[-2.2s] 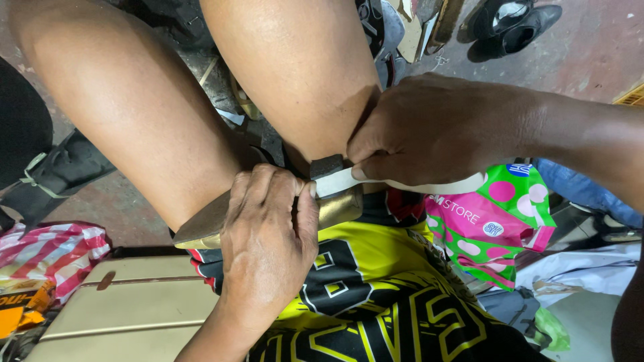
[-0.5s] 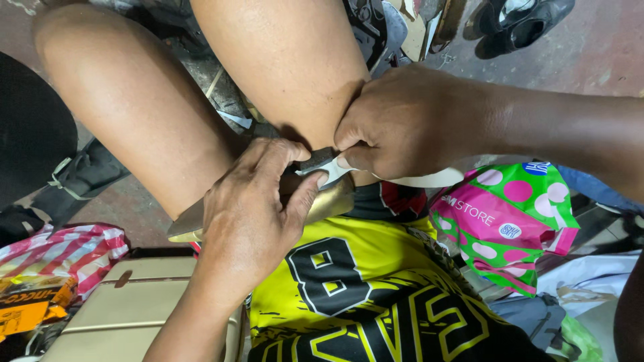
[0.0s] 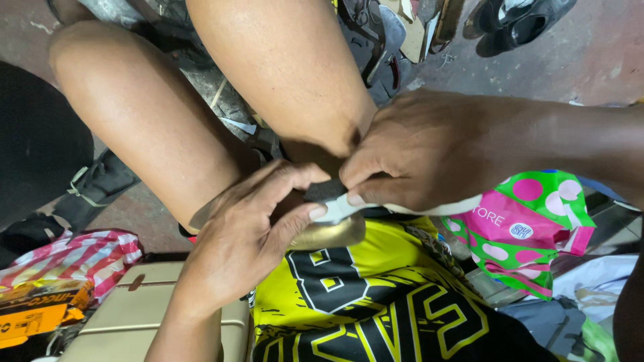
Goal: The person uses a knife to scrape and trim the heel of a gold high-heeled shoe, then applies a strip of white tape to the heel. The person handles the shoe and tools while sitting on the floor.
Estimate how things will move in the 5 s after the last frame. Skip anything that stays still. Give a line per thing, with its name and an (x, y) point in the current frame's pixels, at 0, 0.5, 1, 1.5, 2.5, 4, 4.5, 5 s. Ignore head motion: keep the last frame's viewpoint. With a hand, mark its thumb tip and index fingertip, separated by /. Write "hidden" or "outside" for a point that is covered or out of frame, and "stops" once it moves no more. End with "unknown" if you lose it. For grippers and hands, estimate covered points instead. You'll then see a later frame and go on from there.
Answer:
gold high-heeled shoe: (307, 221) (337, 248) (347, 248) (343, 250) (343, 252) (294, 254) (283, 256) (266, 251)
roll of white masking tape: (431, 202) (457, 238) hidden hidden hidden (375, 207) (361, 207) (346, 208)
left hand: (318, 209)/(315, 176) (333, 237)/(341, 199) (337, 236)/(345, 199) (330, 240)/(341, 201) (324, 247)/(339, 208) (249, 251)/(261, 211) (257, 246)/(246, 236) (256, 360)/(202, 260)
right hand: (361, 195)/(391, 190) (393, 224)/(422, 221) (384, 223)/(402, 224) (363, 236)/(383, 227) (357, 235)/(383, 226) (355, 228)/(315, 219) (338, 222)/(309, 218) (320, 223)/(292, 220)

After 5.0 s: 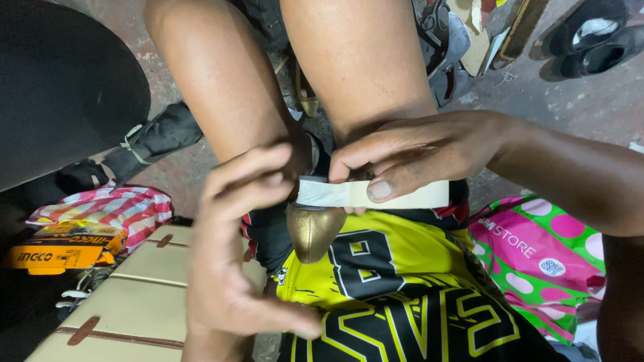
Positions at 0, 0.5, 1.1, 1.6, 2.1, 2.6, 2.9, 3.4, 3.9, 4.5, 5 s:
gold high-heeled shoe: (316, 219) (285, 209) (278, 212) (282, 211) (287, 209) (292, 210) (294, 211) (297, 217) (301, 216) (298, 212) (294, 215)
roll of white masking tape: (399, 192) (359, 220) (367, 229) (372, 225) (363, 221) (364, 227) hidden hidden hidden hidden hidden
left hand: (306, 307)/(271, 207) (303, 219)/(285, 165) (285, 232)/(268, 179) (286, 231)/(272, 175) (292, 227)/(276, 190) (289, 227)/(272, 202) (291, 229)/(268, 196) (286, 234)/(273, 217) (307, 263)/(280, 222) (306, 249)/(276, 222) (301, 239)/(268, 219)
right hand: (376, 199)/(342, 196) (358, 251)/(318, 199) (350, 242)/(325, 214) (355, 236)/(335, 229) (330, 230)/(336, 238) (329, 221)/(334, 231) (328, 220)/(340, 224) (330, 243)/(336, 240) (352, 271)/(358, 268) (335, 226)/(343, 220) (336, 221)/(330, 216)

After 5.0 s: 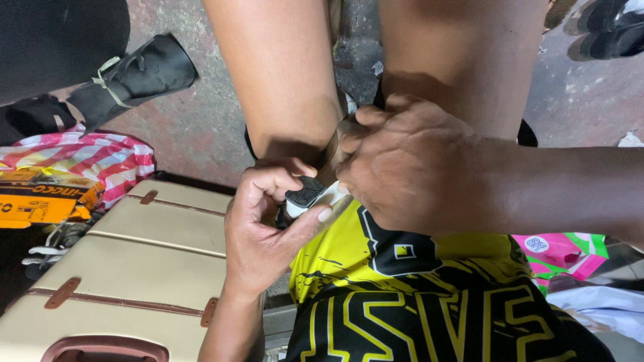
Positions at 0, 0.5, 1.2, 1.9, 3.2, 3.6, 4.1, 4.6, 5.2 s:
gold high-heeled shoe: (324, 184) (318, 192) (301, 193) (311, 180) (369, 268) (422, 232) (404, 200) (389, 188) (374, 168)
left hand: (327, 212)/(295, 186) (317, 201)/(288, 181) (310, 186)/(272, 169) (274, 182)/(240, 163) (286, 207)/(293, 129) (300, 163)/(340, 96) (312, 131)/(344, 92) (312, 123)/(350, 76) (324, 140)/(358, 109)
right hand: (373, 196)/(365, 189) (363, 192)/(357, 181) (341, 198)/(333, 183) (392, 167)/(395, 146) outside (435, 159)/(431, 133) (362, 154)/(377, 142) (419, 211)/(386, 111) (405, 218)/(384, 134)

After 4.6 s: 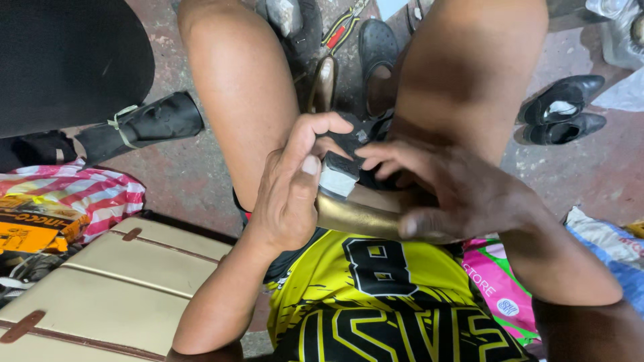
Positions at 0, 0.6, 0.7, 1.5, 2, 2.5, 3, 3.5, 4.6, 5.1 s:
gold high-heeled shoe: (367, 208) (357, 196) (357, 198) (353, 198) (347, 206) (342, 207) (338, 195) (336, 199) (395, 197) (398, 147)
left hand: (309, 154)/(339, 122) (317, 169)/(344, 146) (317, 171)/(343, 148) (323, 181)/(339, 153) (317, 191)/(343, 174) (314, 184)/(338, 175) (319, 177)/(329, 151) (324, 193)/(318, 156) (366, 207)/(379, 136) (386, 162)/(376, 113)
right hand: (393, 232)/(367, 151) (382, 242)/(365, 170) (382, 243)/(364, 170) (378, 239)/(359, 170) (374, 238)/(352, 183) (367, 236)/(345, 184) (359, 227)/(342, 169) (353, 231)/(340, 172) (441, 223)/(398, 145) (423, 162)/(395, 122)

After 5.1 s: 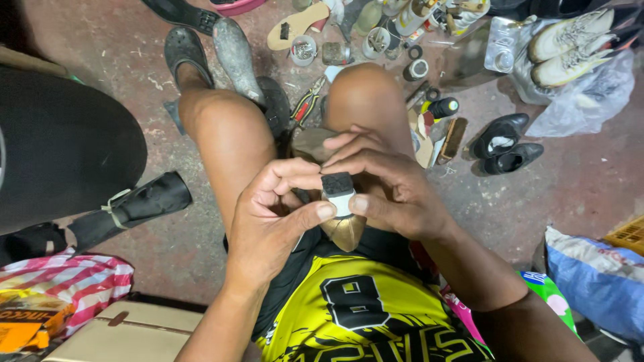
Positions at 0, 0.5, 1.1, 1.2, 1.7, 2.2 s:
gold high-heeled shoe: (335, 196) (339, 182) (338, 162) (335, 164) stops
left hand: (329, 209)/(316, 173) (344, 164)/(332, 148) (336, 135)/(338, 121) (329, 136)/(330, 125) (335, 152)/(337, 139) (333, 153)/(336, 140)
right hand: (353, 205)/(330, 178) (381, 153)/(351, 146) (388, 155)/(371, 140) (385, 155)/(368, 141) (363, 169)/(365, 151) (385, 172)/(378, 151)

